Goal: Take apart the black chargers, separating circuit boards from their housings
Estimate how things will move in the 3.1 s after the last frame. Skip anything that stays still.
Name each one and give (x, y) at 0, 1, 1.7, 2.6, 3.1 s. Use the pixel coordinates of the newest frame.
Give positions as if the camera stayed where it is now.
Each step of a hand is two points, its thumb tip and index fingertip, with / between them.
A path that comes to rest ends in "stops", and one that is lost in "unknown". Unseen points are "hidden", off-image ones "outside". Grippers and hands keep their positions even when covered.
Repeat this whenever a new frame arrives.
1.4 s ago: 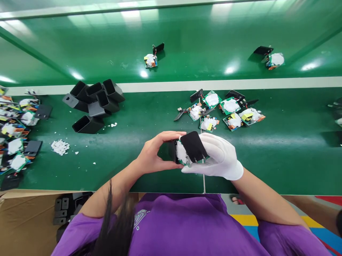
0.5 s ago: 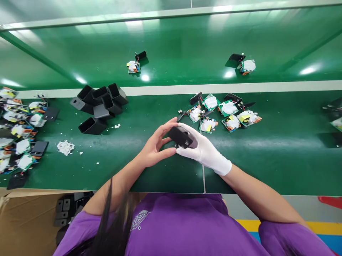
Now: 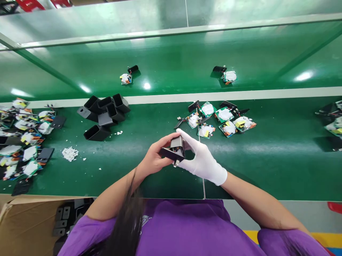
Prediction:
black charger with loose plug cap: (175, 148) (175, 140) (161, 137) (161, 132) (142, 122)
left hand: (178, 156)/(179, 135) (179, 143)/(180, 132) (157, 129)/(172, 131) (153, 126)/(169, 130) (132, 119)/(151, 119)
right hand: (173, 158)/(174, 129) (174, 146)/(172, 129) (177, 143)/(173, 131) (166, 156)/(162, 141) (193, 161)/(187, 140)

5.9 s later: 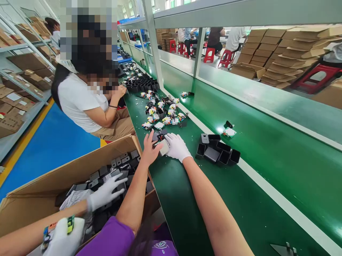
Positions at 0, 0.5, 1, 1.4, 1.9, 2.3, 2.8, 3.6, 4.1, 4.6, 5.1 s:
black charger with loose plug cap: (162, 145) (150, 136) (150, 135) (166, 146) (146, 150) (138, 161) (161, 160) (136, 159) (158, 160) (157, 163) (151, 160)
pile of white scraps: (164, 146) (163, 146) hidden hidden hidden hidden hidden (224, 194) stops
left hand: (160, 142)/(154, 130) (144, 132)/(149, 130) (141, 133)/(149, 131) (159, 140)/(166, 139) (136, 147)/(146, 143) (127, 158)/(138, 155) (153, 155)/(161, 154) (127, 156)/(139, 152) (151, 155)/(157, 152) (150, 157)/(155, 155) (142, 158)/(151, 154)
right hand: (162, 151)/(164, 135) (156, 152)/(162, 136) (163, 157)/(160, 155) (198, 193)/(193, 186) (176, 176)/(182, 157) (159, 149)/(159, 140) (192, 189)/(191, 186) (169, 157)/(171, 149) (175, 172)/(176, 161) (186, 174)/(187, 157) (180, 179)/(188, 165)

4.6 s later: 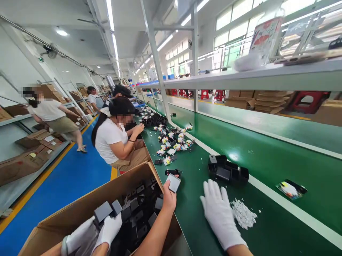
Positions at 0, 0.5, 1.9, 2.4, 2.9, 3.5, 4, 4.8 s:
black charger with loose plug cap: (173, 182) (166, 181) (194, 194) (254, 230) outside outside (322, 189) (241, 148)
empty black charger housing: (212, 170) (212, 170) (212, 170) (234, 192) (225, 186) (217, 181) (200, 187) (277, 255)
left hand: (167, 177)/(171, 175) (160, 178)/(166, 174) (193, 189)/(197, 186) outside/(253, 213) (234, 198)/(234, 191) (231, 192)/(227, 182) (208, 195)/(202, 178) outside/(288, 252)
right hand: (201, 193)/(199, 176) (196, 200)/(201, 185) (201, 219)/(210, 195) (245, 236)/(250, 209) outside (326, 207)/(320, 201) (304, 199)/(315, 191) outside

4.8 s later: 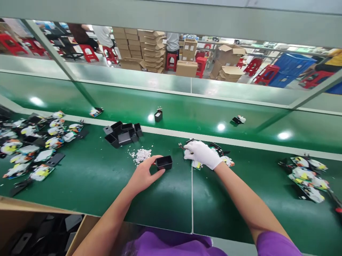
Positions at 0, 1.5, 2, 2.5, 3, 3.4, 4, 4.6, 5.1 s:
empty black charger housing: (164, 163) (173, 160) (182, 165) (178, 176) (174, 172) (175, 173) (174, 173) (175, 173) (175, 177)
green circuit board with black plug cap: (240, 119) hidden hidden (184, 169) (190, 162) (192, 167) (192, 167) (188, 168) (183, 171)
left hand: (161, 168)/(162, 159) (172, 169)/(171, 158) (185, 179)/(183, 173) (176, 179)/(179, 175) (175, 178)/(175, 170) (176, 181)/(174, 169) (176, 180)/(171, 169) (178, 184)/(180, 161) (178, 187)/(180, 167)

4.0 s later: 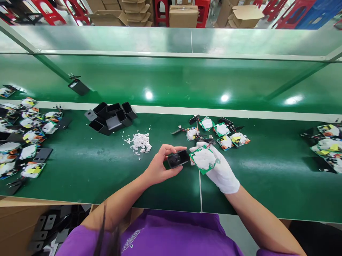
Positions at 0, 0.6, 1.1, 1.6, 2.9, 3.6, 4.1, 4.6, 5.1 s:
empty black charger housing: (178, 159) (180, 159) (179, 163) (179, 164) (178, 164) (179, 166) (177, 162) (178, 163) (180, 163)
green circuit board with black plug cap: (204, 159) (199, 160) (191, 164) (188, 164) (194, 162) (194, 164) (193, 160) (194, 160) (196, 160)
left hand: (182, 166)/(174, 155) (184, 170)/(184, 145) (185, 172)/(185, 151) stops
right hand: (212, 164)/(194, 143) (199, 173)/(193, 146) (184, 179)/(187, 152) (180, 178)/(183, 151) (181, 174)/(185, 152) (182, 177)/(186, 160) (179, 173)/(184, 149) (179, 173)/(184, 151) (183, 176)/(190, 151)

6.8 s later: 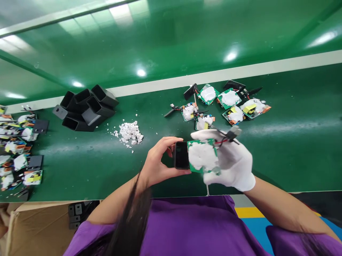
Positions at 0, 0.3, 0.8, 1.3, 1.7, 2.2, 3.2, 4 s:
empty black charger housing: (181, 155) (179, 153) (179, 156) (178, 159) stops
green circuit board with black plug cap: (203, 156) (212, 144) (194, 156) (188, 160) (188, 160) (187, 161) (188, 162) (188, 164)
right hand: (192, 175)/(194, 138) (212, 166)/(203, 128) (187, 179)/(188, 140) (182, 178)/(184, 145) (181, 177)/(184, 146) (180, 178)/(182, 145) (181, 178)/(183, 147) (182, 181)/(183, 153)

